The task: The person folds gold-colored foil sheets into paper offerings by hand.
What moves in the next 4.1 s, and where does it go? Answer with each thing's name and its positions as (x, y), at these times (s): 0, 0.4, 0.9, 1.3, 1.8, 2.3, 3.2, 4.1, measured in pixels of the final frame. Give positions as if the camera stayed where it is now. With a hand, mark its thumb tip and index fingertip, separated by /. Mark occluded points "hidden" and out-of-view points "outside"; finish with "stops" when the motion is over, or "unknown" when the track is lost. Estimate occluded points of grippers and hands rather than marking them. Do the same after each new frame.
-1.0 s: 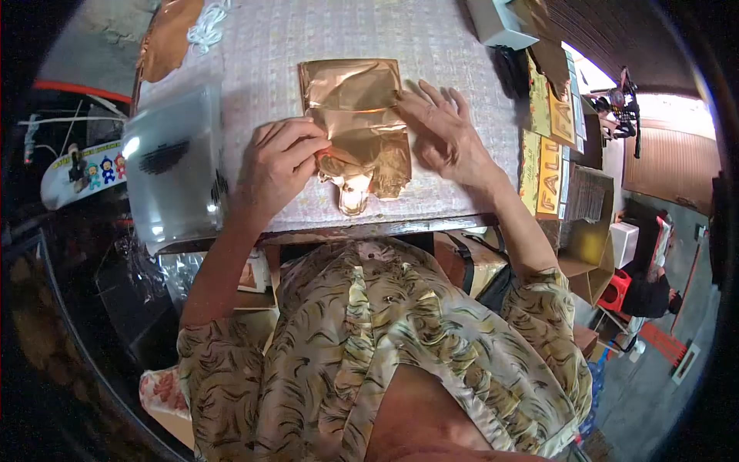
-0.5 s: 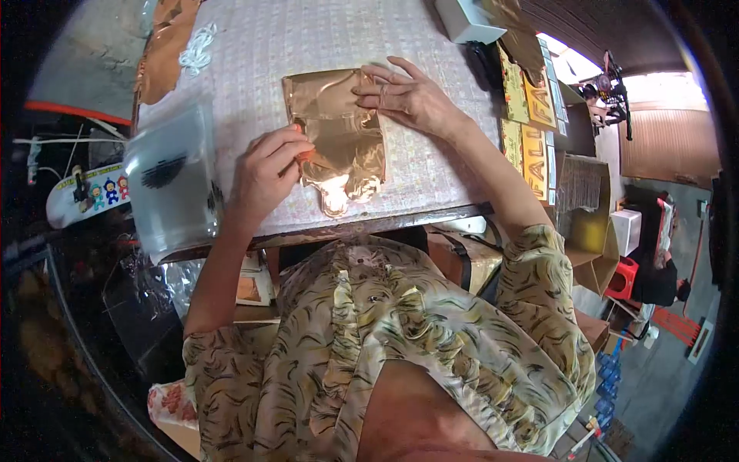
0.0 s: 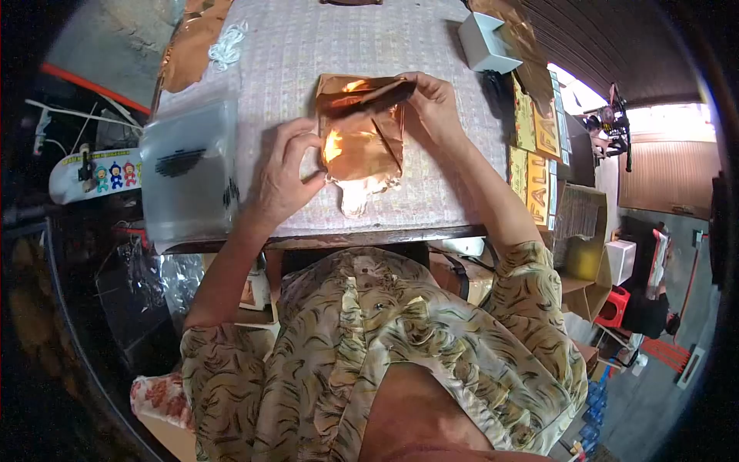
gold foil sheet with a narrow tab: (363, 134) (365, 103) (361, 126) (359, 119) (364, 118) (353, 118) (349, 134) (352, 104)
left hand: (322, 170)/(319, 146) (334, 177)/(345, 170) (306, 132)/(321, 113) (340, 107)/(343, 82) (347, 92)/(348, 78) (334, 94)/(336, 80) (332, 93)/(334, 75) (398, 35)/(396, 30)
right hand: (399, 86)/(388, 82) (403, 54)/(398, 59) (378, 105)/(403, 72) (366, 107)/(386, 73) (375, 91)/(397, 61) (364, 87)/(387, 56) (334, 89)/(362, 61) (336, 94)/(367, 63)

